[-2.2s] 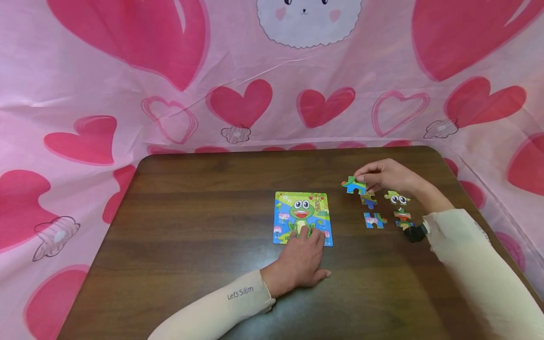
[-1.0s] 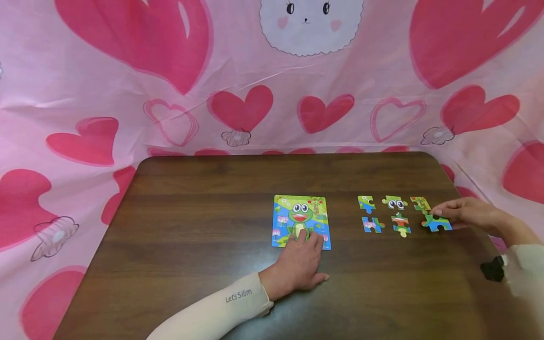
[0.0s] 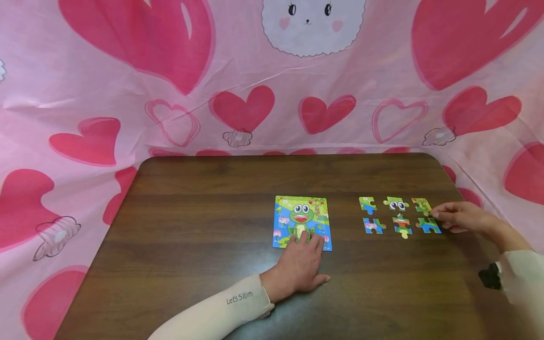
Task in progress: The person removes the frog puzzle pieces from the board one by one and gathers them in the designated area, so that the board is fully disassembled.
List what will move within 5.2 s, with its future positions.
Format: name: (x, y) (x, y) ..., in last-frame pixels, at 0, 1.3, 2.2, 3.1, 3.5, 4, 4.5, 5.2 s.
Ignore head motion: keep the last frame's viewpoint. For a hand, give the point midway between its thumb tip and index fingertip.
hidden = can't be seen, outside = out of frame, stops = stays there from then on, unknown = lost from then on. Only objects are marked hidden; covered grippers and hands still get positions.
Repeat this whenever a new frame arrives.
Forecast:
right hand: (438, 215) (326, 191) (285, 211) (279, 220) (278, 220) (277, 222) (279, 229) (283, 230)

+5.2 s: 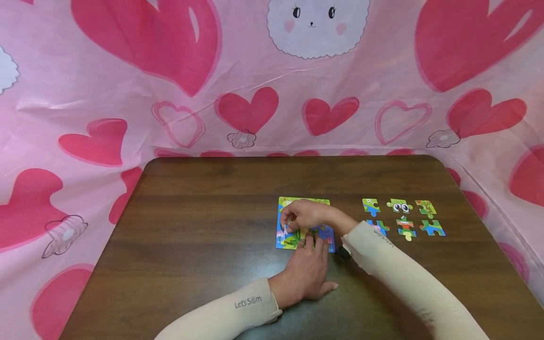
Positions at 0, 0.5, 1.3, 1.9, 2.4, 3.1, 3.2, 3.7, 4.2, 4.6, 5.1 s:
blue corner puzzle piece with lotus and lily pad: (284, 237) (279, 238) (290, 222) (322, 217) (351, 223) (379, 247) (383, 251) (390, 254) stops
right hand: (286, 231) (274, 232) (285, 219) (316, 210) (345, 216) (372, 242) (376, 245) (383, 248) (383, 237) (375, 225) (353, 206)

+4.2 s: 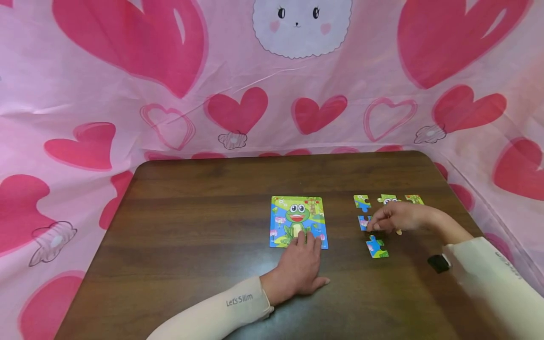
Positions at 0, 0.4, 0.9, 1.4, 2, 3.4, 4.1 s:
right hand: (373, 232) (365, 220) (343, 203) (311, 205) (289, 219) (290, 231) (295, 232)

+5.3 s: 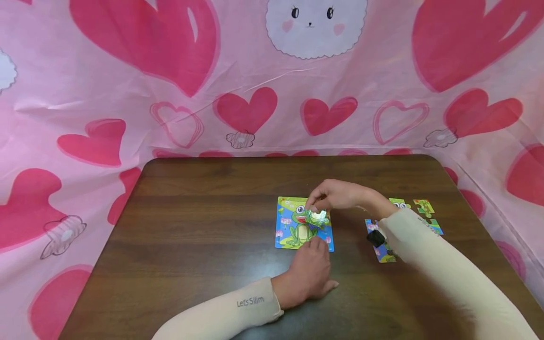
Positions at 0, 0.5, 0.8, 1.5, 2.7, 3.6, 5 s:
green frog belly puzzle piece: (317, 218) (347, 214) (366, 215) (409, 229) (418, 255) (418, 256) hidden
right hand: (311, 212) (342, 208) (363, 208) (407, 223) (414, 248) (381, 211) (316, 219)

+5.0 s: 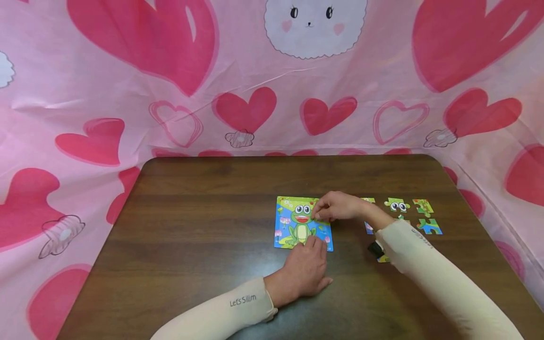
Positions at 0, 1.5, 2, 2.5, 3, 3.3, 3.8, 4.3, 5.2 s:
corner puzzle piece with frog foot and lotus: (325, 238) (325, 238) (325, 238) (323, 240) (323, 240) (322, 234) (342, 218) (372, 213) hidden
left hand: (329, 265) (329, 266) (314, 249) (301, 236) stops
right hand: (315, 219) (313, 225) (316, 229) (316, 232) (315, 233) (318, 225) (339, 208) (367, 203) unknown

